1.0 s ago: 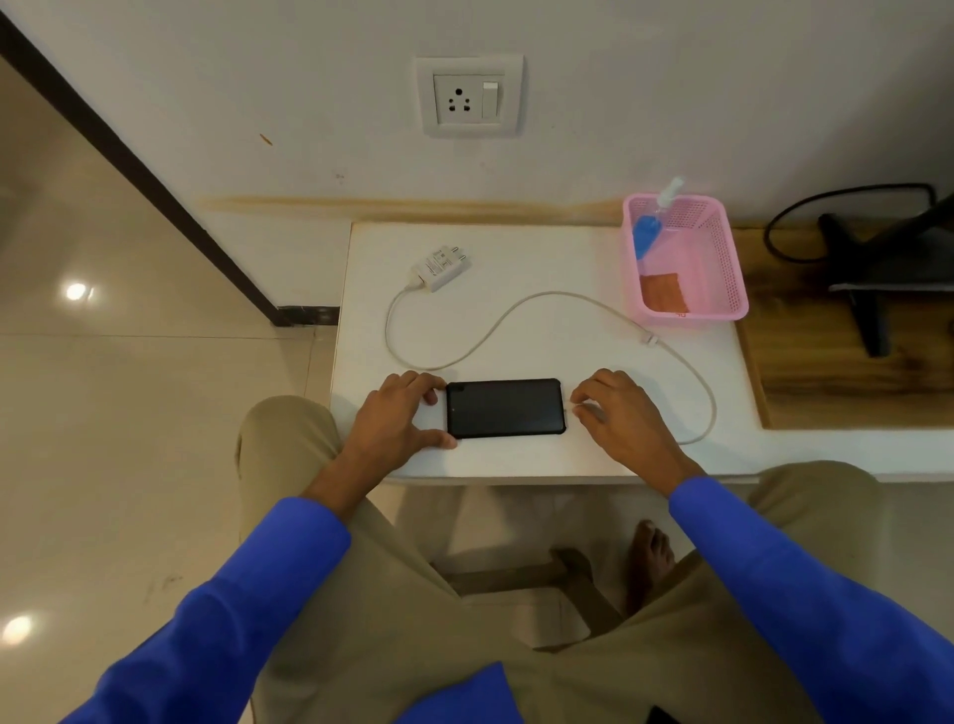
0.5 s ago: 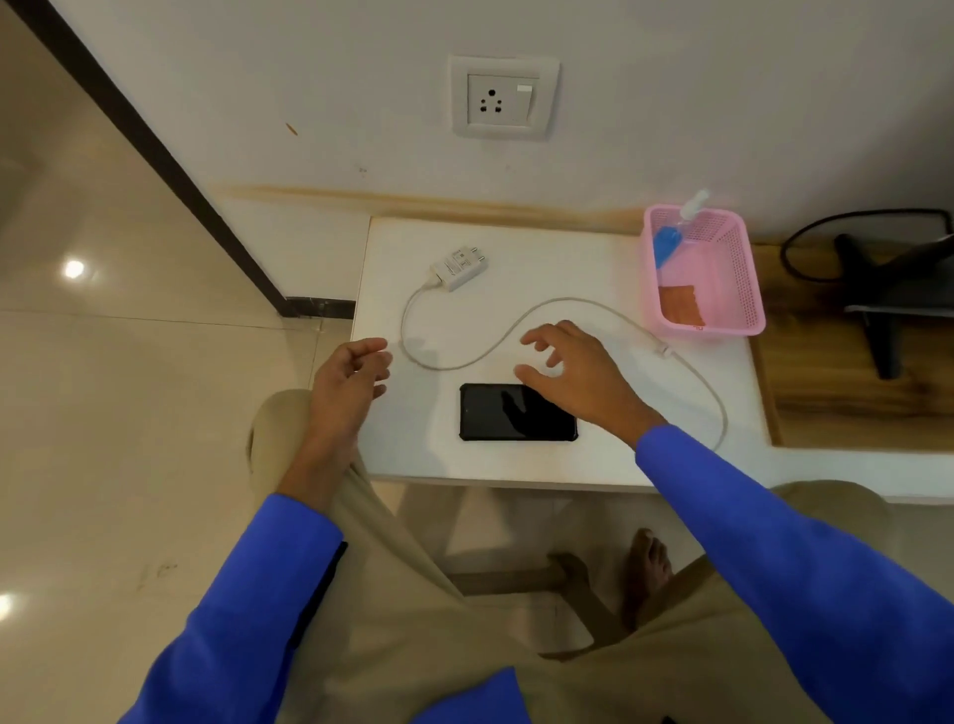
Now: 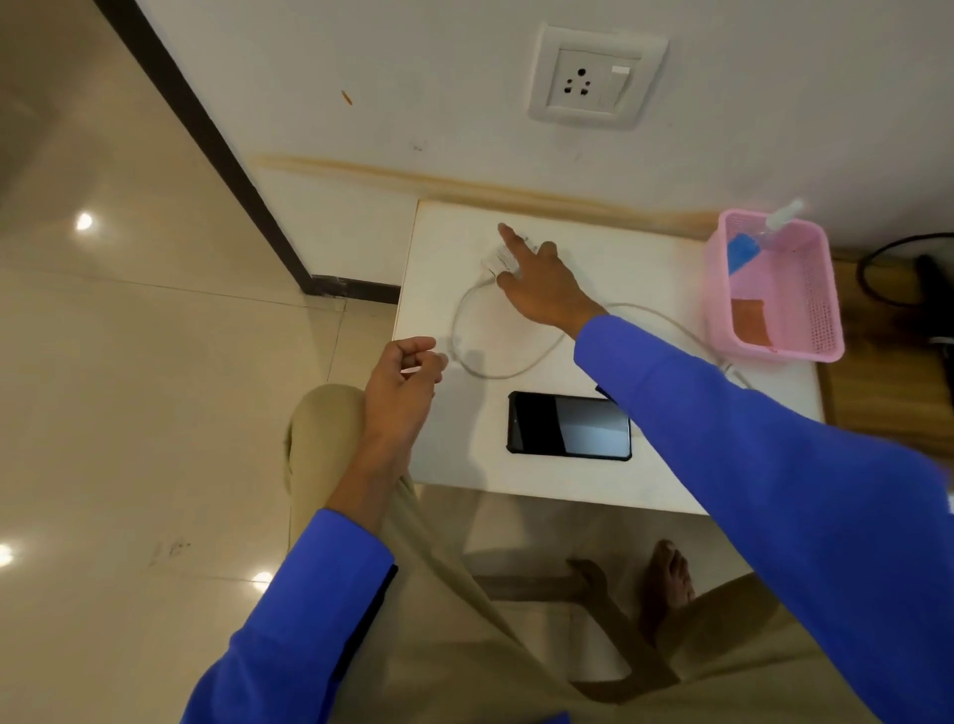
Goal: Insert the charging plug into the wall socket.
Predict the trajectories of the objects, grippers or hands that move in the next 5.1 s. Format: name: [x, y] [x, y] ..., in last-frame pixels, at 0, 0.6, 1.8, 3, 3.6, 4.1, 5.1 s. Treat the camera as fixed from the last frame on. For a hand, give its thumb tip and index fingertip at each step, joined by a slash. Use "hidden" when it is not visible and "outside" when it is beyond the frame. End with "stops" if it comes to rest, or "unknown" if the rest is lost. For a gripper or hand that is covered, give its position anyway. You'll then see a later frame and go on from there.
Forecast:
white charger plug: [507, 260] [519, 255] [558, 160] [578, 130] [579, 120] stops
white charging cable: [620, 306] [568, 342] [618, 307] [615, 303] [612, 294] [618, 295] [631, 298]
left hand: [435, 353]/[430, 341] [447, 345]/[441, 344] [448, 360]/[460, 369] [452, 358]/[461, 368] [453, 360]/[460, 370] [502, 374]/[477, 369] [524, 451]/[511, 382]
right hand: [504, 272]/[504, 227] [507, 262]/[539, 235] [555, 157]/[561, 160] [573, 121]/[581, 128] [569, 102]/[587, 107] [649, 144]/[653, 147] [656, 436]/[650, 426]

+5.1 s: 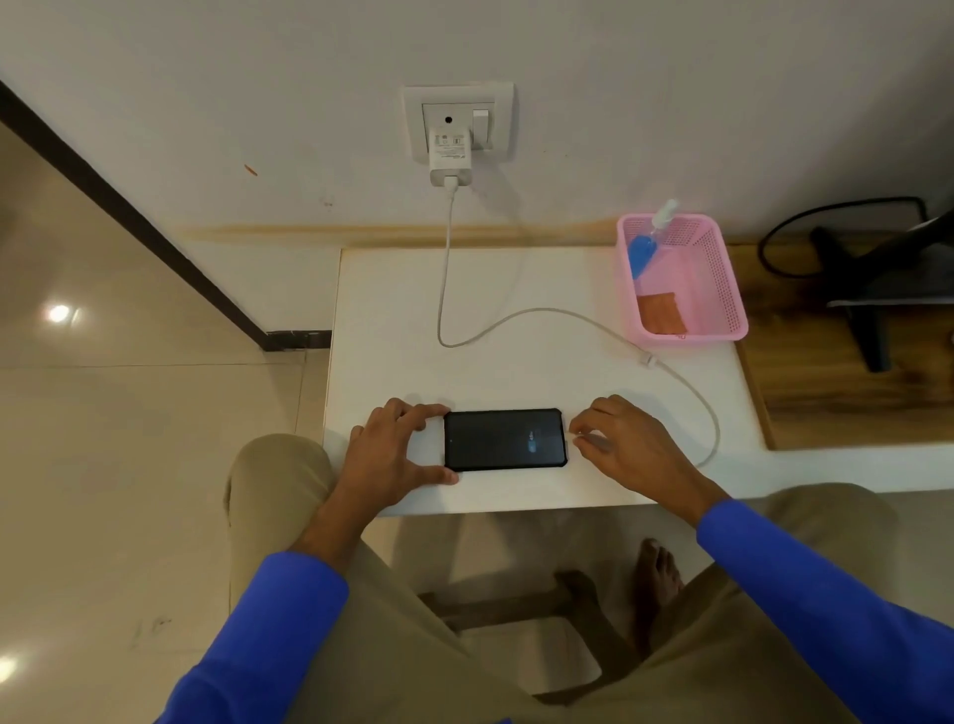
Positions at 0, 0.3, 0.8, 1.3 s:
left hand: [458, 471]/[440, 406] [458, 471]/[441, 406] [449, 447]/[430, 390] [447, 439]/[426, 382]
right hand: [581, 437]/[577, 428] [580, 439]/[577, 431] [572, 422]/[571, 413] [566, 412]/[565, 402]

